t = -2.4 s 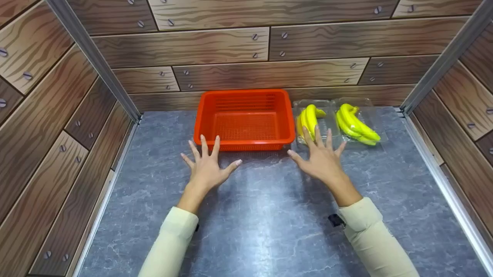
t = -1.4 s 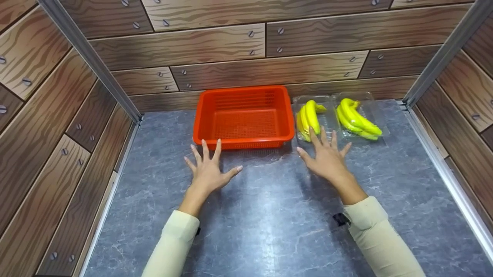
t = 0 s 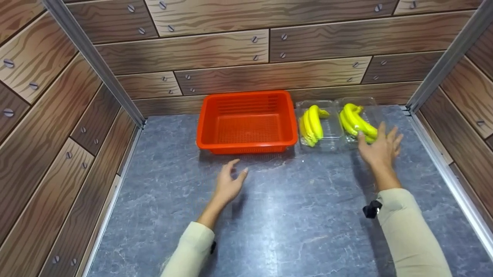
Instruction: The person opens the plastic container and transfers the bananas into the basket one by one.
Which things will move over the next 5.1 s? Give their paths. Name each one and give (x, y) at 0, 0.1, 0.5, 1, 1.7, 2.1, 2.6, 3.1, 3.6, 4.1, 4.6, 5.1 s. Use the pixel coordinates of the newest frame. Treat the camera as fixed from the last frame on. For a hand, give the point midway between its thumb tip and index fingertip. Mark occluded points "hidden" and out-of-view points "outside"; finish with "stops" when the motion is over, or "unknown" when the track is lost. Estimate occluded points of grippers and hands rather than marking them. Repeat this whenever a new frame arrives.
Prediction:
clear plastic clamshell container: (360, 122) (360, 122) (361, 121) (363, 122) (381, 138) (384, 148) (387, 160) (380, 164) (370, 167) (360, 170) (341, 173) (321, 173)
bunch of yellow bananas: (357, 124) (357, 124) (358, 122) (360, 125) (377, 141) (381, 152) (386, 166) (380, 169) (369, 173) (359, 175) (341, 178) (322, 178)
left hand: (251, 168) (258, 168) (274, 171) (271, 173) (271, 176) (272, 176) (288, 178) (331, 181) (349, 178) (345, 178) (327, 179) (307, 181)
right hand: (376, 131) (380, 131) (382, 130) (389, 133) (420, 151) unknown

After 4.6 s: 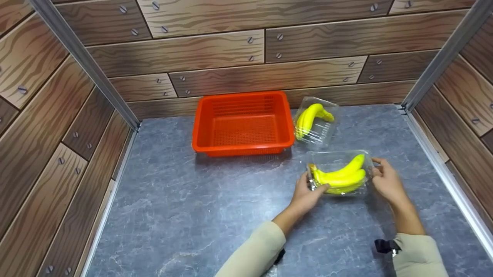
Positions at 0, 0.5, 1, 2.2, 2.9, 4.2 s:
clear plastic clamshell container: (339, 173) (319, 174) (300, 176) (280, 180) stops
bunch of yellow bananas: (340, 178) (320, 179) (301, 182) (281, 187) stops
left hand: (325, 180) (305, 182) (287, 184) (265, 189) (264, 188) (263, 181)
right hand: (376, 166) (355, 166) (336, 169) (314, 173) (315, 186) (315, 187)

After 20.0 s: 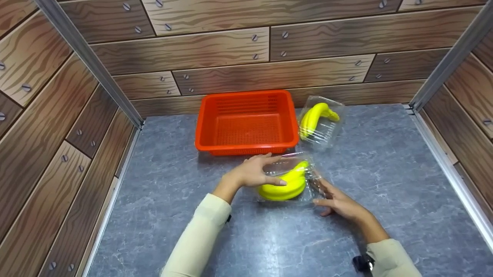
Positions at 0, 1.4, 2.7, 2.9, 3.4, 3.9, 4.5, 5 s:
bunch of yellow bananas: (284, 187) (284, 187) (284, 187) (284, 187) (293, 197) stops
left hand: (290, 172) (271, 134) (270, 150) (285, 166) (300, 192) (305, 202) stops

